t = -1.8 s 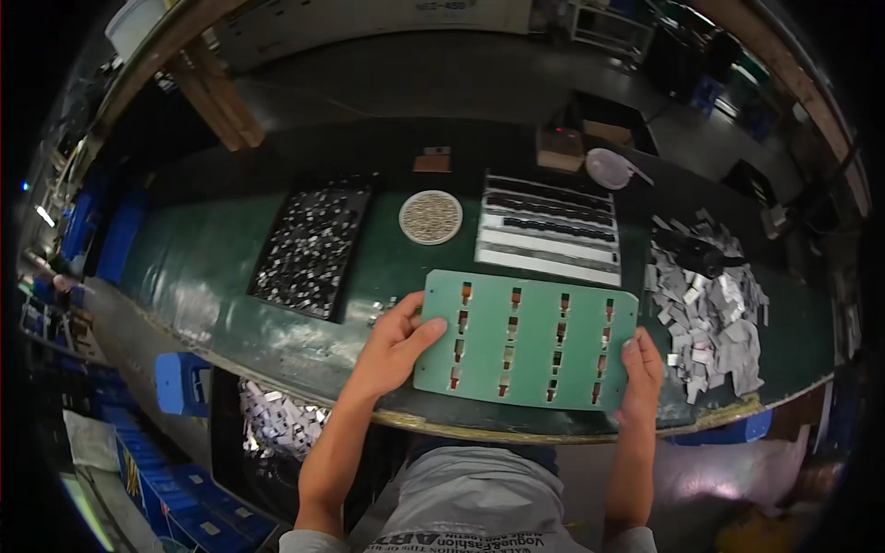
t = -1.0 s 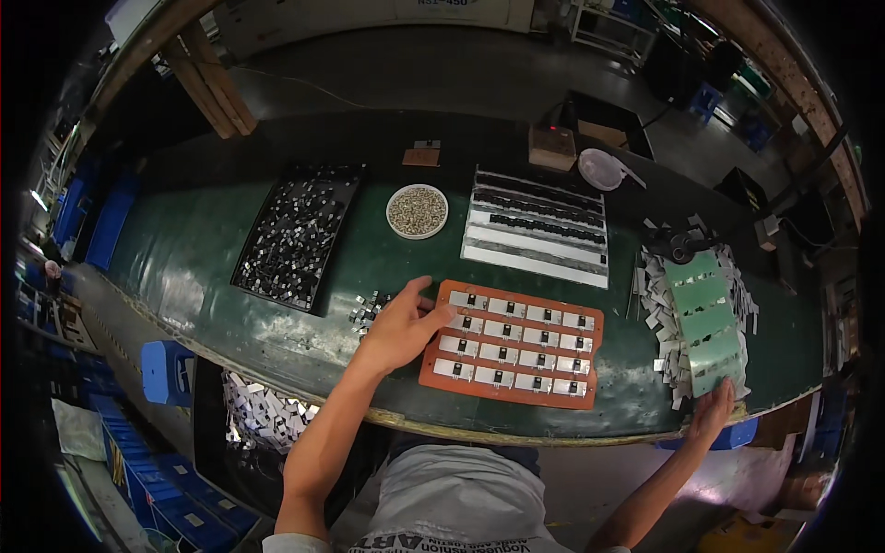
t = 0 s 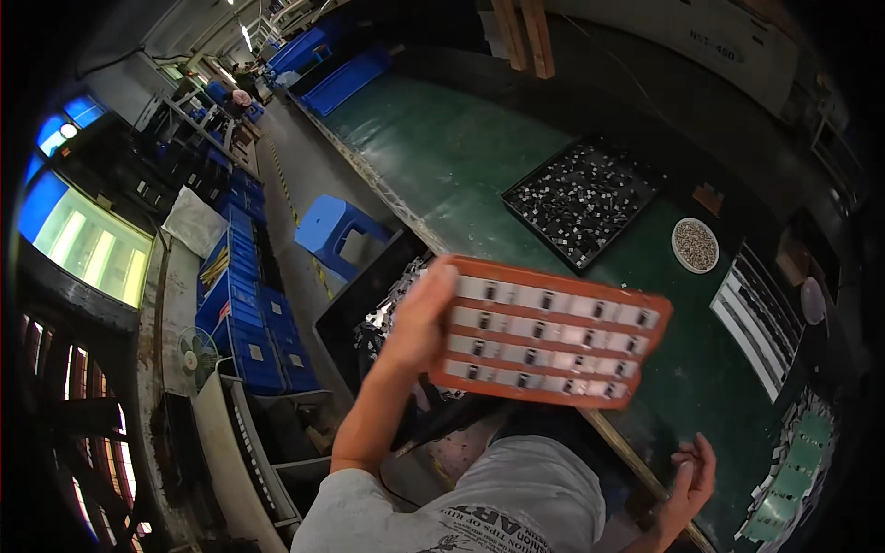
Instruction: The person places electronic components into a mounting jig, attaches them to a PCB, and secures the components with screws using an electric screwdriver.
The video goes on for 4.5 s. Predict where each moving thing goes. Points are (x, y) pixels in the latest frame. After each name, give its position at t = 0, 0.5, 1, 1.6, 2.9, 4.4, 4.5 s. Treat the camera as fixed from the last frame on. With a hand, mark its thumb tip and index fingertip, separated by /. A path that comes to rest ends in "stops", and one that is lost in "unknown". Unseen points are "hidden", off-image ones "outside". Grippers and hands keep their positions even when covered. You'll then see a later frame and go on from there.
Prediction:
orange mounting jig: (545, 333) (367, 245) (380, 230) (547, 327) (690, 410) stops
metal plate with mounted component: (483, 290) hidden hidden (475, 278) (632, 341) hidden hidden
left hand: (438, 265)/(463, 260) (345, 261)/(336, 247) (374, 257)/(363, 237) (442, 260)/(468, 245) (626, 341)/(631, 334) (604, 421)/(646, 372) (612, 419)/(647, 378)
right hand: (688, 460)/(700, 435) (702, 448)/(708, 431) (701, 450)/(707, 433) (700, 458)/(711, 441) (761, 511)/(783, 521) (800, 422)/(828, 413) (803, 429)/(825, 418)

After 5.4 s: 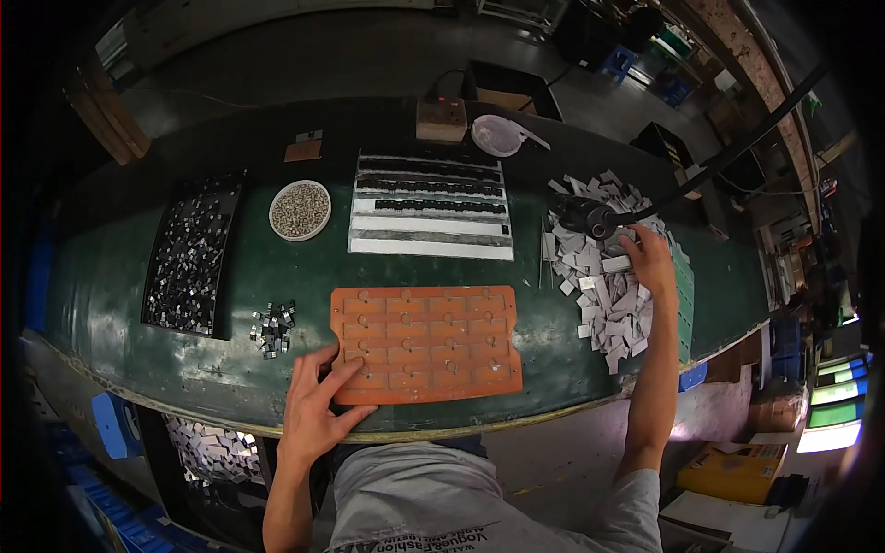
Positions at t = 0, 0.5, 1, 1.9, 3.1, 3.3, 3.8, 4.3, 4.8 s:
handful of metal plates: hidden hidden (616, 249) (421, 352) stops
small metal plate: hidden hidden hidden hidden (475, 323) (494, 301) (485, 302) hidden hidden
left hand: (369, 413)/(357, 363) (368, 412)/(358, 363) (359, 402)/(342, 352) (416, 336)/(414, 318) (365, 313)/(366, 304) (363, 312)/(361, 307) (368, 304)/(368, 296) (400, 326)/(396, 305) (388, 297)/(387, 285)
right hand: (623, 242)/(627, 227) (639, 241)/(646, 230) (623, 252)/(625, 242) (447, 345)/(446, 318) (490, 339)/(489, 321) (512, 310)/(509, 295) (501, 306)/(495, 295) (463, 348)/(456, 332) (478, 308)/(478, 305)

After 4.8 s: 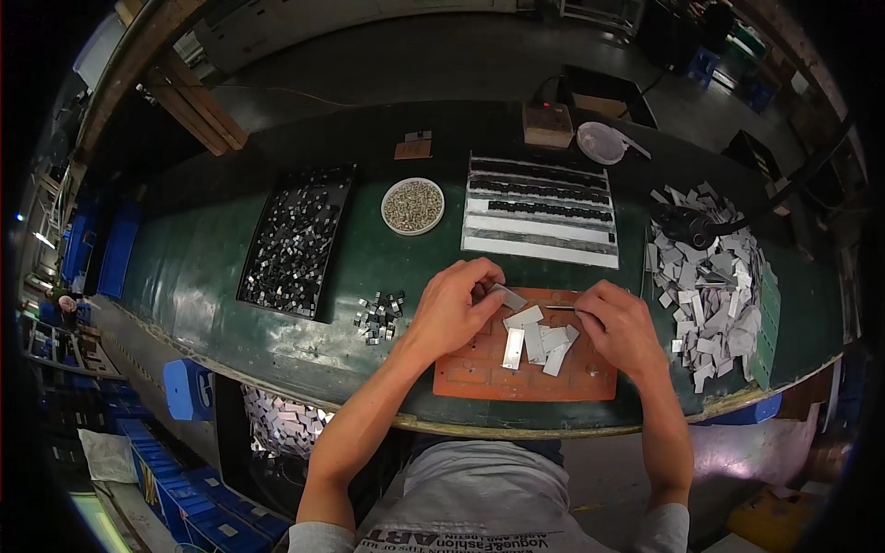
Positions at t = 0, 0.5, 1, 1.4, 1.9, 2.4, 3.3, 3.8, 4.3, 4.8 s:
small metal plate: hidden hidden hidden (589, 310) (579, 319) (609, 324) (598, 342) (589, 334) stops
left hand: (496, 295)/(496, 283) (502, 309)/(502, 300) (500, 306)/(502, 297) (511, 312)/(508, 302) (517, 309)/(517, 298) (551, 314)/(557, 302) (553, 315)/(563, 305) (549, 319)/(561, 301) (546, 318)/(553, 306) (560, 324)/(566, 315)
right hand: (581, 313)/(582, 310) (575, 319)/(569, 310) (540, 325)/(543, 309) (600, 310)/(592, 302) (587, 306)/(575, 296) (615, 322)/(615, 310) (604, 346)/(603, 327) (600, 346)/(602, 337) (599, 340)/(602, 336) (593, 341)/(598, 332)

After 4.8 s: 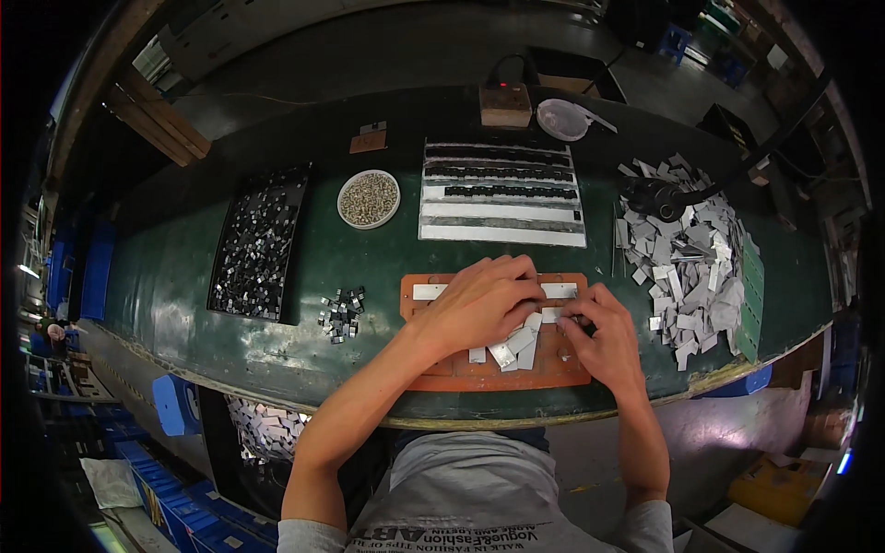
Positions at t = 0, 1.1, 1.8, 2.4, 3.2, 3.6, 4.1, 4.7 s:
small metal plate: hidden (534, 350) (572, 347) (559, 368) hidden hidden (556, 364) (556, 364)
small metal plate: hidden (478, 342) (478, 342) (478, 342) (443, 349) (438, 343) (423, 342) (423, 342)
small metal plate: hidden hidden hidden hidden hidden (520, 341) (445, 377) (444, 368)
left hand: (527, 309)/(534, 299) (427, 329)/(431, 306) (434, 327)/(433, 309) (458, 345)/(484, 317) (439, 360)/(443, 341) (437, 350)/(440, 341) (431, 375)/(445, 353) (431, 374)/(435, 365)
right hand: (565, 324)/(569, 315) (552, 356)/(550, 346) (591, 349)/(592, 341) (577, 373)/(575, 370) (535, 355)/(533, 335) (542, 355)/(522, 328) (470, 381)/(467, 373) (558, 346)/(529, 329)

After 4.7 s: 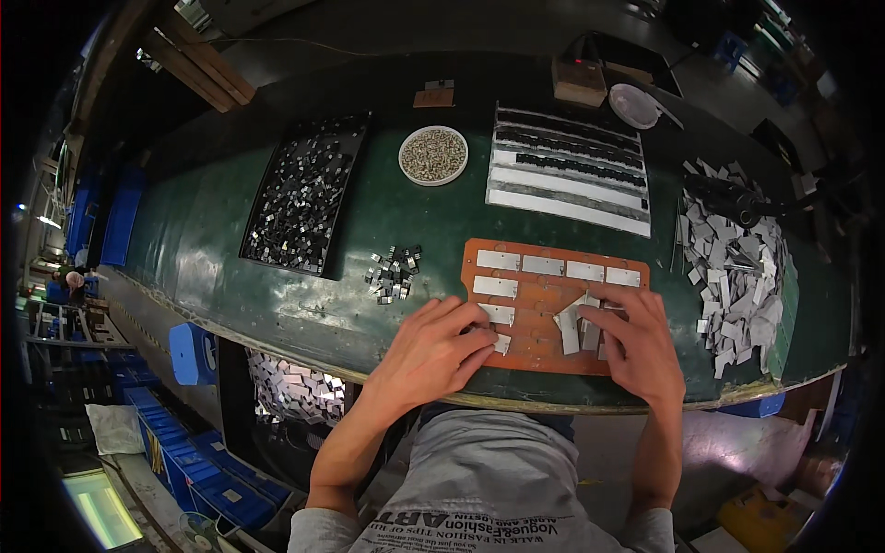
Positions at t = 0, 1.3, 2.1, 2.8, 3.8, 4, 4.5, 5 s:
small metal plate: hidden (594, 317) (624, 322) (616, 321) hidden hidden hidden hidden
small metal plate: hidden hidden (566, 334) (564, 325) (536, 293) (537, 285) (549, 291) (550, 294)
small metal plate: hidden hidden (583, 313) (583, 313) (588, 317) (578, 326) (584, 305) (580, 295)
left hand: (482, 348)/(489, 338) (529, 360)/(530, 347) (538, 351)/(531, 345) (567, 343)/(572, 313) (522, 301)/(532, 282) (521, 295)/(528, 274) (541, 301)/(551, 290) (551, 303)/(555, 292)
right hand: (613, 335)/(589, 313) (615, 320)/(601, 299) (633, 329)/(635, 315) (628, 338)/(627, 328) (593, 335)/(575, 320) (584, 340)/(572, 325) (593, 311)/(598, 289) (589, 311)/(591, 302)

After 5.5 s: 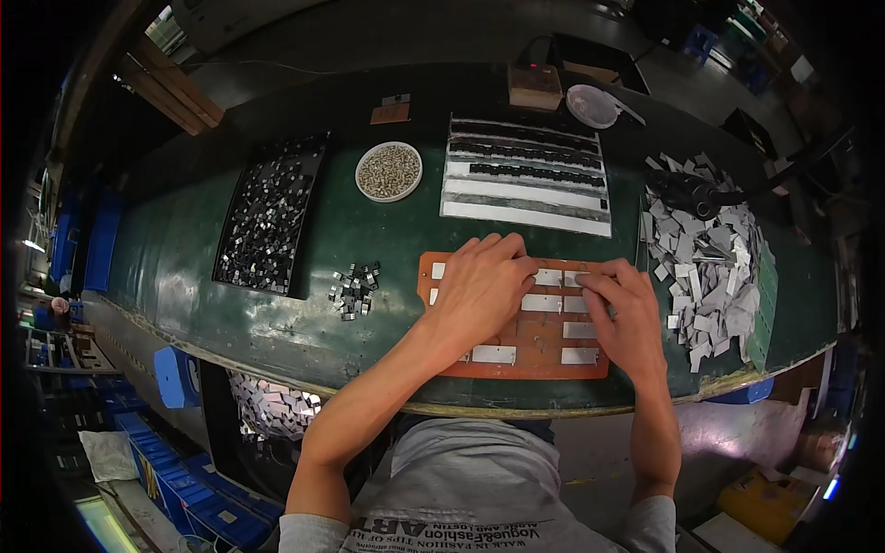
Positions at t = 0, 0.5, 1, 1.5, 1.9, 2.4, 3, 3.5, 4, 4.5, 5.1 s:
small metal plate: hidden hidden hidden hidden (609, 296) (567, 311) (499, 327) hidden hidden hidden hidden
small metal plate: hidden hidden hidden hidden (628, 285) (608, 308) (540, 331) (541, 331) (551, 332) (547, 329) (541, 328)
small metal plate: hidden hidden hidden hidden (646, 296) (637, 303) (579, 324) (590, 327) (584, 332) (580, 349) (531, 358)
left hand: (527, 282)/(526, 277) (519, 282)/(519, 274) (529, 283)/(532, 271) (522, 273)/(524, 269) (566, 316)/(576, 265) (547, 308)/(554, 294) (488, 335)/(495, 322) (511, 335)/(523, 316) (528, 335)/(533, 331) (535, 340)/(534, 333) (528, 362)/(530, 348)
right hand: (593, 293)/(585, 282) (675, 262)/(677, 239) (672, 269)/(680, 246) (701, 266)/(706, 252) (626, 301)/(626, 289) (615, 310)/(616, 302) (558, 328)/(560, 322) (582, 330)/(579, 321) (594, 344)/(596, 331) (596, 358)/(598, 350) (550, 371)/(550, 363)

